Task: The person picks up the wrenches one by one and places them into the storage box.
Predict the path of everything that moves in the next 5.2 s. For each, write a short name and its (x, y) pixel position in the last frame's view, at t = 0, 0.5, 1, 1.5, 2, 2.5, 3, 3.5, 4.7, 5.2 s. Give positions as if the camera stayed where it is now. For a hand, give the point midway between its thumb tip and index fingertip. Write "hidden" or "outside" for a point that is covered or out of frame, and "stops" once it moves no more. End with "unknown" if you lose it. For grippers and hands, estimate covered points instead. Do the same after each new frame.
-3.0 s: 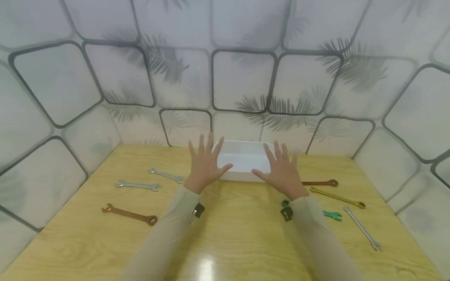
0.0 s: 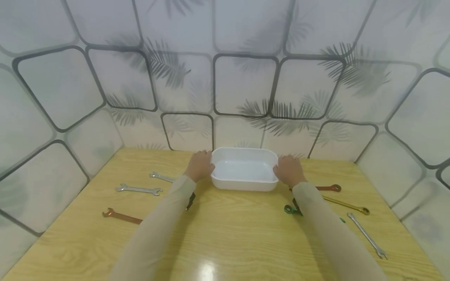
white plastic storage box: (245, 169) (242, 173) (239, 177) (238, 181) (238, 182) (237, 185) (236, 189) (236, 194) (236, 201) (236, 204)
left hand: (211, 160) (208, 163) (204, 168) (202, 171) (201, 172) (201, 175) (199, 180) (198, 184) (197, 193) (196, 195)
right hand: (279, 167) (276, 172) (274, 175) (273, 179) (273, 180) (272, 184) (273, 189) (273, 194) (274, 202) (275, 205)

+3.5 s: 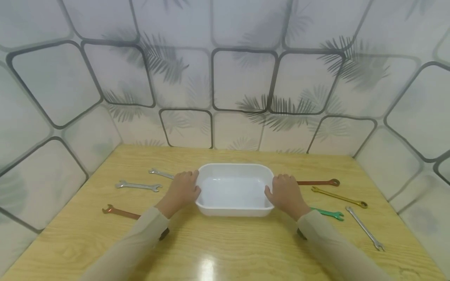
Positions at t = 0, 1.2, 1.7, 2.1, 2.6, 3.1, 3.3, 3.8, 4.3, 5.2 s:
white plastic storage box: (235, 190) (235, 197) (235, 200) (235, 200) (235, 201) (234, 205) stops
left hand: (198, 181) (196, 189) (195, 192) (195, 192) (195, 194) (193, 198) (192, 200) (192, 197) (198, 179) (210, 173)
right hand: (272, 189) (273, 198) (274, 201) (273, 201) (274, 202) (274, 205) (273, 207) (273, 207) (276, 201) (307, 193)

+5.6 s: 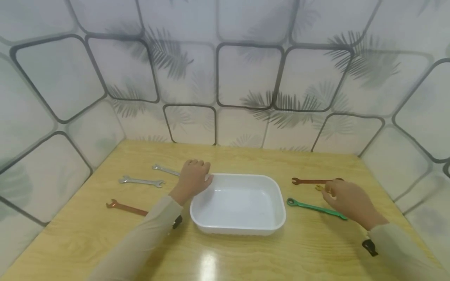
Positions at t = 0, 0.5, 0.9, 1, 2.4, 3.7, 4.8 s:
right hand: (323, 194) (328, 200) (327, 204) (326, 206) (326, 213) stops

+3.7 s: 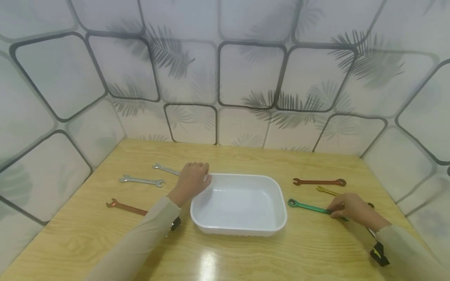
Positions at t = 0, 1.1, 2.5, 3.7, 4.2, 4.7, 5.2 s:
green wrench: (318, 209) (318, 208) (318, 208) (318, 201) (316, 186) (301, 172) (272, 171)
right hand: (328, 215) (329, 214) (326, 214) (328, 205) (327, 191) (312, 176) (285, 176)

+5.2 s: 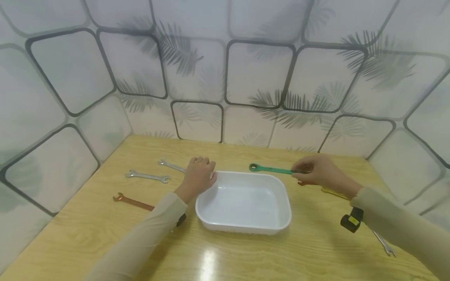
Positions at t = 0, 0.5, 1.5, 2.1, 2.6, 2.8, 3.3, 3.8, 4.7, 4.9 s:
green wrench: (278, 170) (258, 173) (242, 176) (238, 180) (235, 183) (235, 184) (234, 183) (235, 184) (237, 188) (237, 188)
right hand: (292, 175) (273, 176) (256, 178) (249, 181) (244, 183) (243, 184) (242, 184) (243, 184) stops

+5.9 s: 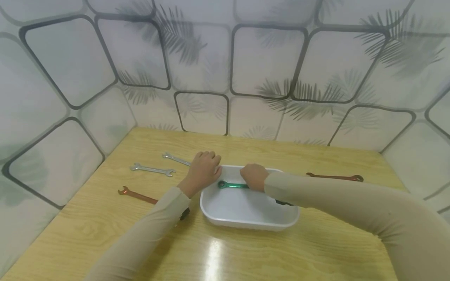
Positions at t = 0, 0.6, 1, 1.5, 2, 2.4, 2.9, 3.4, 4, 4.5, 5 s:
right hand: (247, 180) (247, 180) (248, 179) (253, 183) (259, 184) (266, 175) (285, 160) (317, 156) (354, 163) (365, 172) (370, 176)

